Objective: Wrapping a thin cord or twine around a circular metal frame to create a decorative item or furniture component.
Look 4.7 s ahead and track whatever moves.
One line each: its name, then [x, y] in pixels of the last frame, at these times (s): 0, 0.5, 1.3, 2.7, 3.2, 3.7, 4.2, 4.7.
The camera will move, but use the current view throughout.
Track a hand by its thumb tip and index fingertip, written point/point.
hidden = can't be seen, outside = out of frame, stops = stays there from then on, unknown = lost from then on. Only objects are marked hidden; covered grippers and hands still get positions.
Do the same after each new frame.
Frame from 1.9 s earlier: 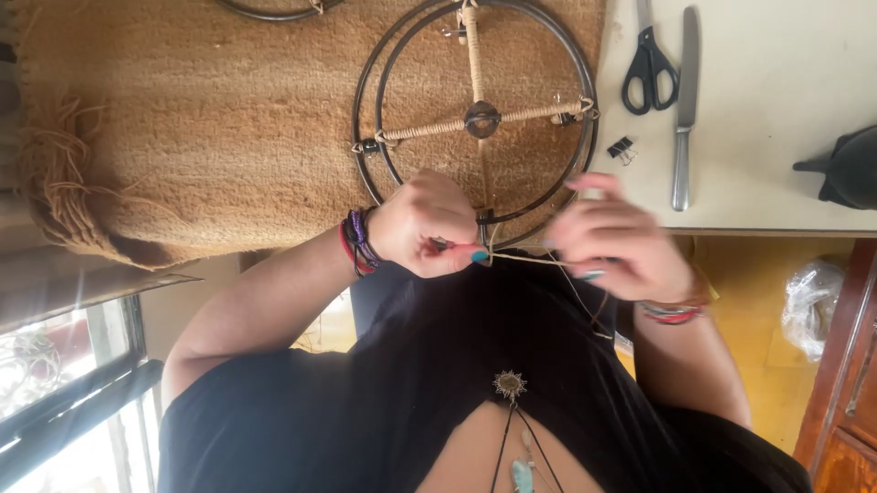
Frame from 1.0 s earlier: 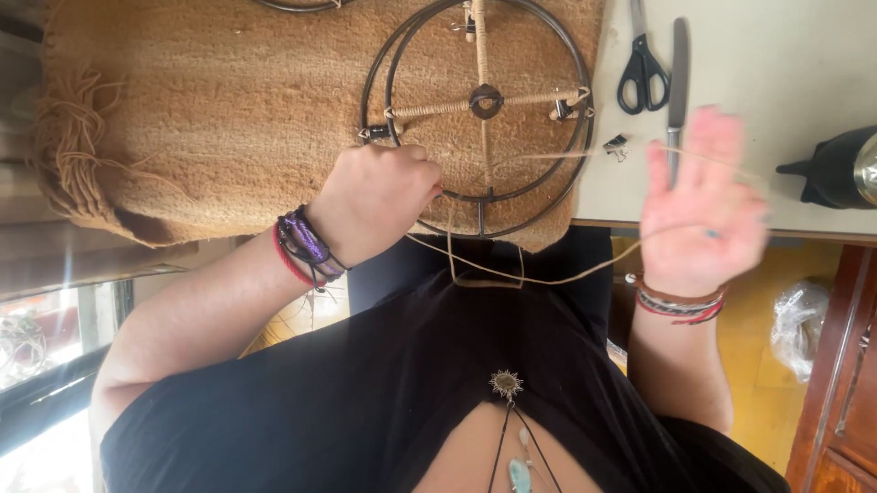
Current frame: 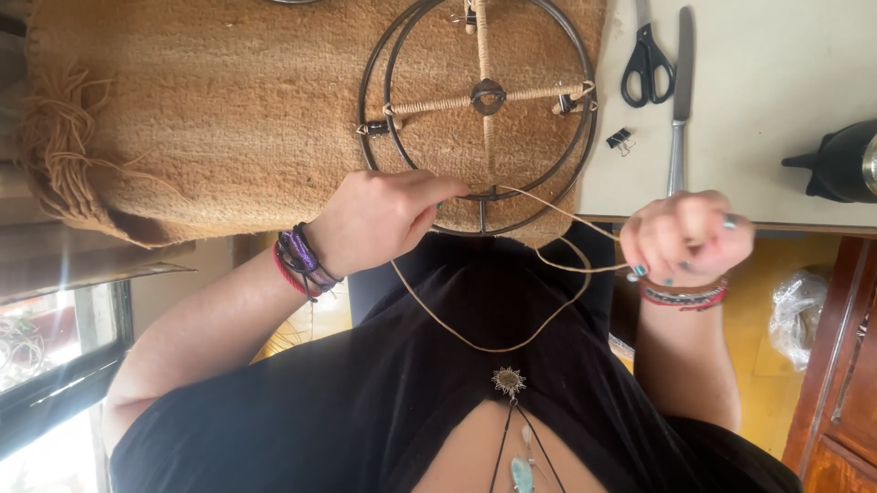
thin beige twine: [528, 340] [526, 291] [516, 298] [541, 322] [499, 333] [517, 321] [518, 327] [502, 270]
left hand: [433, 195]/[453, 197] [446, 181]/[463, 190] [521, 188]/[521, 163] [436, 192]/[447, 193] [442, 181]/[432, 195] [448, 192]/[434, 196] [448, 188]/[444, 189] [438, 183]/[440, 191]
right hand: [729, 215]/[707, 254] [553, 222]/[559, 220] [555, 165]/[545, 167] [558, 170]/[593, 148] [730, 165]/[713, 191] [533, 205]/[530, 203] [636, 212]/[613, 232] [592, 317]/[542, 244]

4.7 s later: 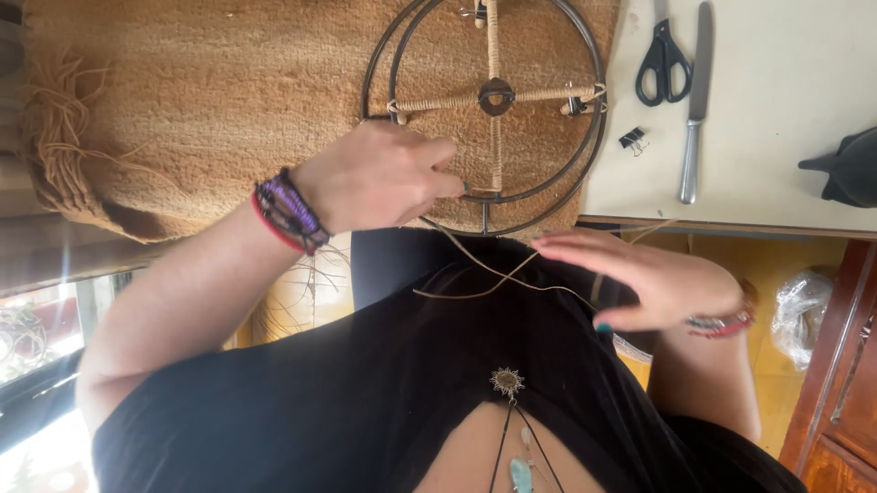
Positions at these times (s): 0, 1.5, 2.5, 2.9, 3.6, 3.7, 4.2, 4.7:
thin beige twine: [504, 277] [503, 253] [554, 325] [549, 274] [535, 285] [526, 281] [462, 266] [454, 257]
left hand: [440, 186]/[442, 194] [495, 228]/[484, 229] [437, 188]/[424, 210] [447, 199]/[443, 213] [463, 175]/[483, 191] [456, 174]/[484, 193] [409, 196]/[452, 192] [444, 198]/[446, 200]
right hand: [594, 323]/[545, 249] [524, 271]/[500, 236] [761, 195]/[727, 180] [622, 201]/[641, 176] [617, 241]/[629, 266] [625, 248]/[640, 278] [483, 234]/[488, 184] [488, 202]/[476, 202]

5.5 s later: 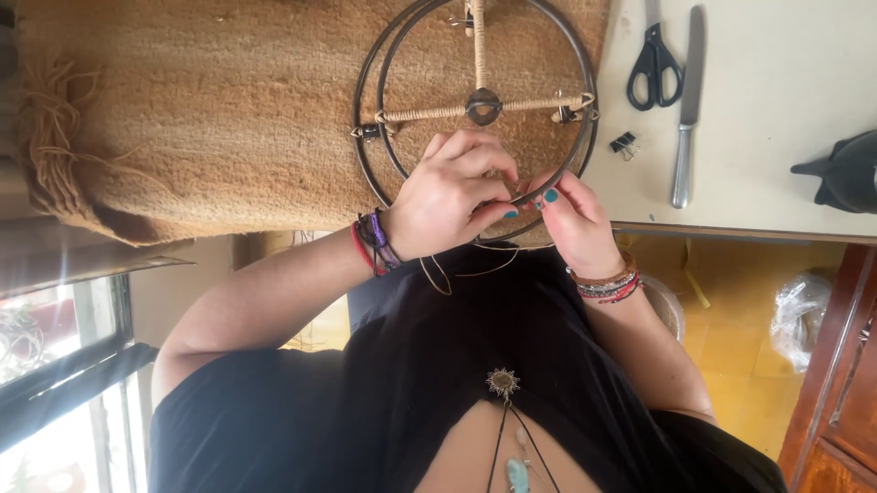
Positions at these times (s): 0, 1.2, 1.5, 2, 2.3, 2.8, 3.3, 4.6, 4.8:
thin beige twine: [469, 273] [498, 249] [556, 231] [520, 354] [546, 300] [522, 329] [510, 304] [483, 261] [486, 264]
left hand: [513, 206]/[499, 204] [487, 244]/[484, 247] [459, 233]/[437, 238] [441, 226]/[447, 209] [425, 218]/[445, 213] [452, 235]/[451, 218] [436, 215]/[444, 218] [472, 179]/[448, 176] [467, 170]/[451, 174]
right hand: [544, 190]/[531, 200] [591, 251]/[573, 259] [735, 191]/[736, 221] [530, 232]/[542, 252] [850, 201]/[786, 228] [536, 221]/[535, 231] [594, 245]/[600, 232] [518, 186]/[492, 195] [515, 190]/[495, 202]

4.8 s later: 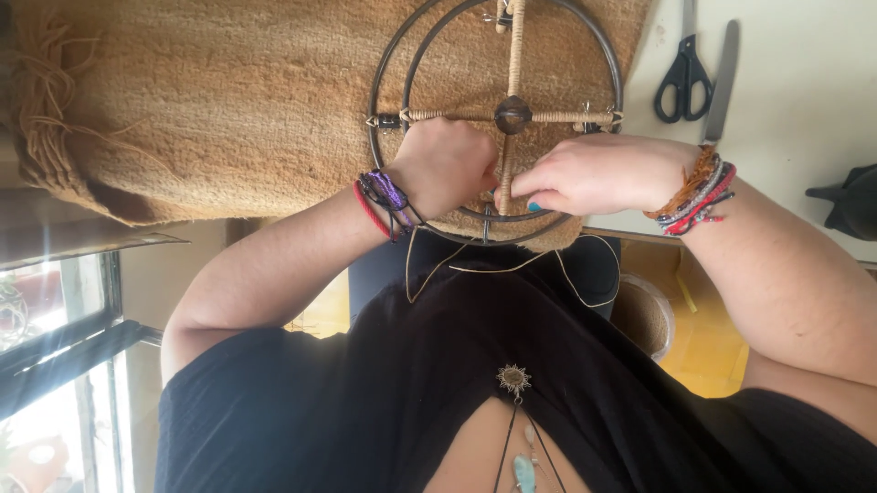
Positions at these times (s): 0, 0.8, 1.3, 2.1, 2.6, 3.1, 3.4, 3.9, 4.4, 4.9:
round metal lampshade frame: [507, 118] [518, 71] [513, 84] [491, 70] [490, 62] [489, 71] [485, 74] [487, 73] [489, 66] [483, 64]
thin beige twine: [500, 268] [542, 194] [533, 235] [500, 284] [465, 265] [507, 211] [509, 216] [489, 290] [455, 156] [454, 116]
left hand: [487, 171]/[471, 174] [504, 155]/[482, 140] [487, 182]/[557, 186] [470, 180]/[494, 187] [471, 193]/[461, 227] [470, 208]/[441, 231] [458, 204]/[439, 227] [430, 193]/[435, 206] [440, 123]/[424, 130] [409, 113]/[423, 119]
right hand: [538, 196]/[514, 206] [551, 172]/[559, 179] [528, 295]/[534, 285] [559, 184]/[588, 148] [492, 236]/[469, 215] [619, 196]/[617, 174] [856, 192]/[845, 198] [571, 291]/[581, 308] [486, 137]/[467, 126] [498, 134]/[486, 150]

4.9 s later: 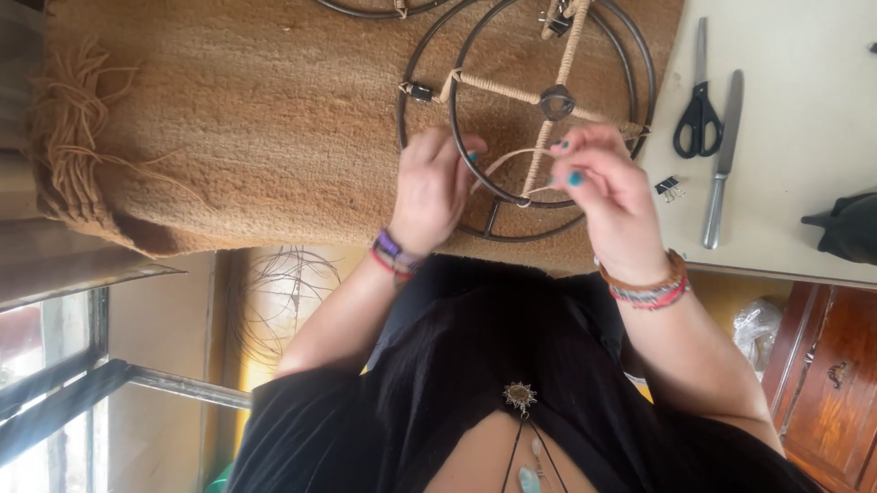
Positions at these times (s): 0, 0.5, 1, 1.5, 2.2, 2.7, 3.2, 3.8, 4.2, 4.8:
thin beige twine: [518, 153] [546, 301] [571, 278] [532, 308] [542, 278] [523, 237] [543, 281] [504, 276] [441, 247] [529, 281]
left hand: [469, 149]/[478, 154] [512, 231]/[528, 244] [520, 237]/[524, 233] [524, 228]/[542, 233] [492, 234]/[520, 252] [526, 255]/[542, 262] [500, 180]/[518, 181] [472, 261]/[485, 263] [308, 225]/[318, 231] [479, 230]/[492, 201]
right hand: [568, 170]/[553, 185] [682, 336]/[659, 334] [635, 260]/[635, 229] [594, 314]/[594, 327] [592, 304]/[577, 304] [527, 247]/[525, 206] [542, 171]/[538, 177] [525, 236]/[517, 220] [528, 209]/[521, 194] [561, 205]/[572, 216]

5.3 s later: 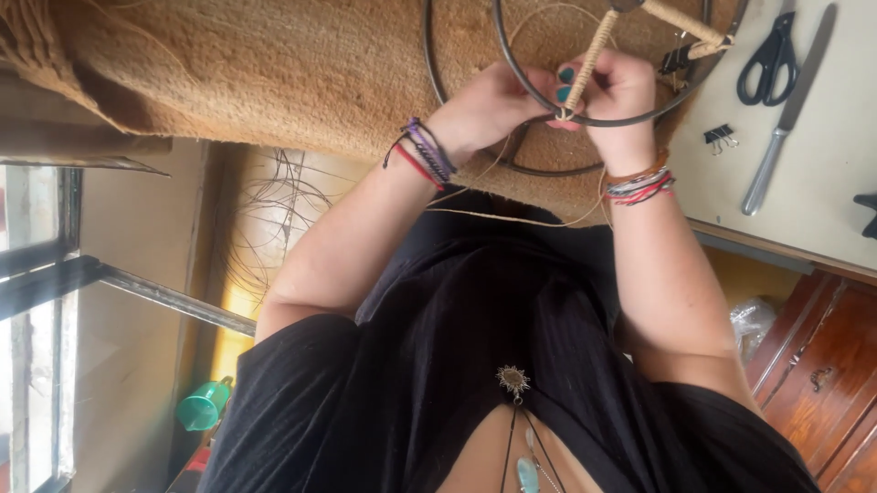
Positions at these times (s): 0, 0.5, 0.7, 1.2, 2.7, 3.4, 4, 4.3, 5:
round metal lampshade frame: [606, 18] [598, 19] [602, 16] [615, 4] [610, 0] [601, 10] [616, 9] [613, 11] [606, 9]
thin beige twine: [528, 219] [513, 189] [459, 190] [484, 217] [535, 205] [493, 132] [519, 64] [394, 84] [509, 175]
left hand: [577, 110]/[580, 110] [509, 238]/[522, 246] [358, 149]/[381, 157] [294, 82]/[261, 57] [466, 119]/[485, 122] [380, 145]/[405, 168] [318, 113]/[261, 76] [541, 99]/[564, 101] [510, 215]/[523, 237]
right hand: [564, 66]/[561, 77] [570, 144]/[545, 113] [564, 137]/[548, 119] [579, 126]/[570, 111] [572, 111]/[590, 74] [555, 140]/[538, 117] [582, 141]/[569, 124] [604, 91]/[599, 90] [562, 153]/[544, 120]

